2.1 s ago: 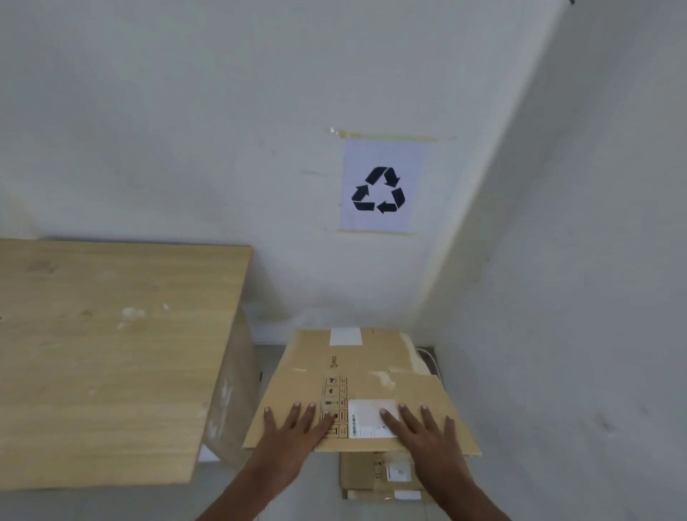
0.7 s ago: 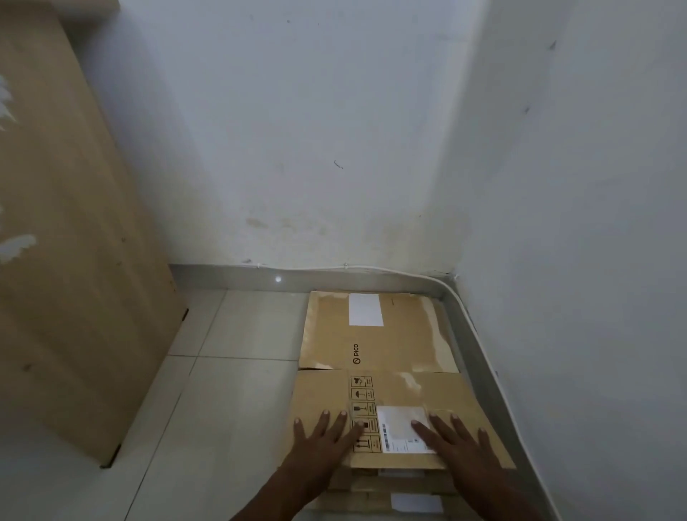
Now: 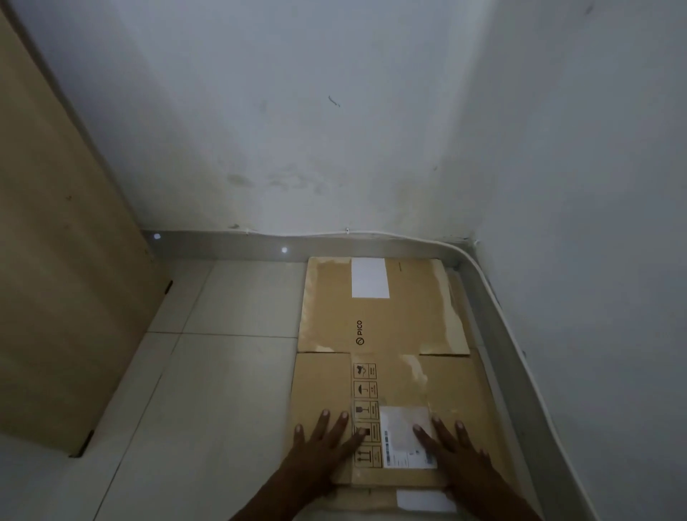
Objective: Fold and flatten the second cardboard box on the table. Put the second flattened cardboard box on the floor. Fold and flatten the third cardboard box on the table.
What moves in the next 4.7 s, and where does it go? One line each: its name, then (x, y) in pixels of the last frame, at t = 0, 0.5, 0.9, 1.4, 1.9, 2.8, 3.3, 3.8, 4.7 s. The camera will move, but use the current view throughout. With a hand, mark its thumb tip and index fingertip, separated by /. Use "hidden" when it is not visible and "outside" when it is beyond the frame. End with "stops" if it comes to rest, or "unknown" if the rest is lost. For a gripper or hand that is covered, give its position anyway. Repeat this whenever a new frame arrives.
flattened cardboard box with blank white label: (386, 363) (387, 366) (366, 325) (366, 325) (366, 325) hidden hidden hidden hidden
left hand: (340, 487)/(364, 424) (341, 474)/(361, 424) (278, 394)/(297, 340) unknown
right hand: (445, 486)/(416, 424) (428, 468)/(414, 421) (441, 405)/(422, 350) unknown

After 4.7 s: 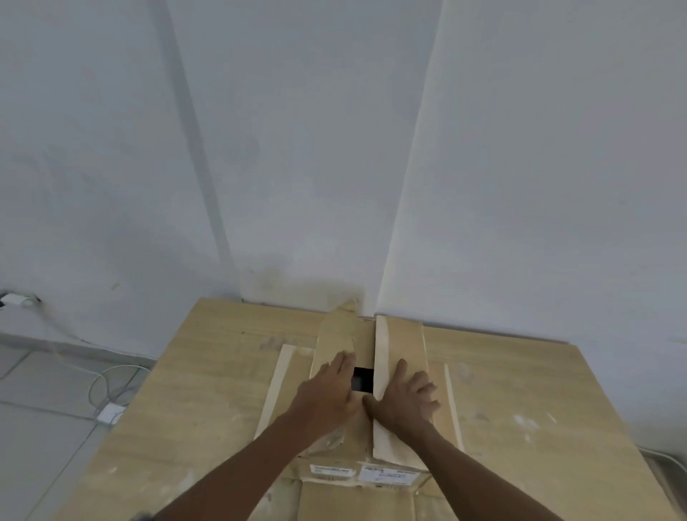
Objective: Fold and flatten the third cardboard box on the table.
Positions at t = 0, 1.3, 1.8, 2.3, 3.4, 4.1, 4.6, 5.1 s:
cardboard box with battery warning mark: (365, 408) (366, 399) (365, 403) (372, 422) (356, 436) (375, 405) (395, 446) (388, 452)
left hand: (352, 392)/(352, 350) (321, 384)/(309, 376) (312, 403)/(278, 374) (354, 429)/(358, 390) (311, 366)/(339, 366) (351, 371)/(355, 357) (388, 425)/(393, 407) (395, 442)/(384, 395)
right hand: (365, 395)/(405, 361) (416, 348)/(413, 323) (422, 313)/(424, 316) (372, 342)/(374, 352) (342, 398)/(334, 348) (433, 357)/(430, 321) (476, 408)/(478, 383) (407, 433)/(422, 399)

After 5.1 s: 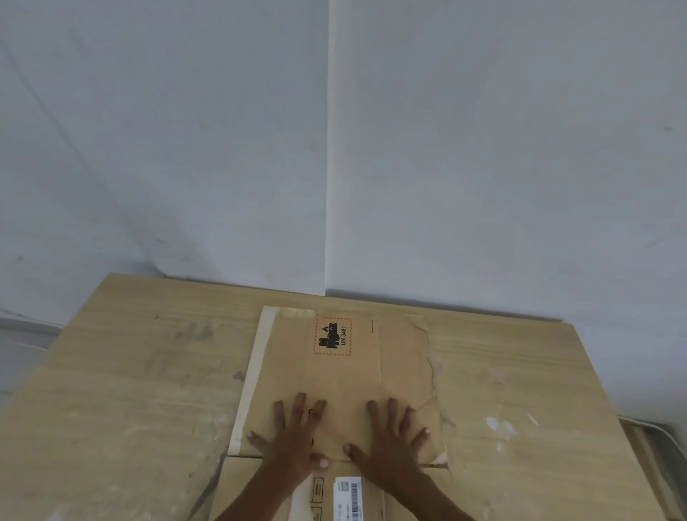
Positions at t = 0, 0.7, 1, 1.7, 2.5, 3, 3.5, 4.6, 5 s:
cardboard box with battery warning mark: (338, 451) (334, 401) (332, 382) (335, 376) (331, 414) (333, 430) (334, 444) (327, 458) (333, 470)
left hand: (330, 459)/(323, 398) (333, 355)/(321, 317) (333, 347)/(321, 303) (334, 348)/(320, 296) (335, 420)/(329, 387) (323, 482)/(320, 448) outside/(309, 477) outside/(316, 510) outside/(306, 517)
right hand: (345, 448)/(372, 400) (326, 353)/(345, 322) (334, 317)/(341, 296) (346, 327)/(357, 309) (348, 381)/(365, 353) (357, 474)/(372, 432) outside/(350, 497) outside/(352, 511) outside

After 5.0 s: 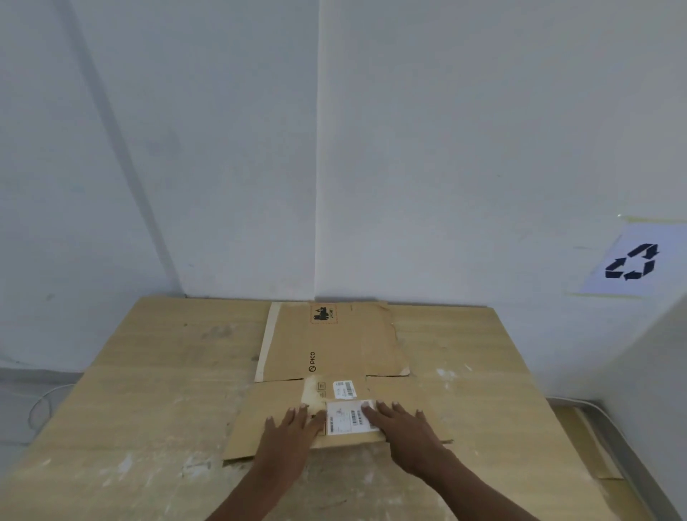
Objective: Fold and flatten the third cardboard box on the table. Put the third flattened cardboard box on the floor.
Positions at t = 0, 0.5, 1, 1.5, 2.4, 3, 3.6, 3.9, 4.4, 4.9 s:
cardboard box with battery warning mark: (335, 374) (424, 396) (557, 433) (606, 414) outside (674, 481) (626, 497) (615, 487) (596, 484) (593, 485)
left hand: (297, 445)/(320, 406) (388, 449)/(410, 418) (537, 495)/(549, 463) (616, 515)/(601, 472) outside outside/(678, 498) outside/(620, 519) outside/(607, 511) outside/(590, 516) outside/(588, 519)
right hand: (399, 435)/(367, 399) (498, 455)/(458, 418) (653, 506)/(607, 459) outside/(658, 436) outside outside outside/(656, 519) outside/(644, 515) outside/(624, 519) outside/(623, 520)

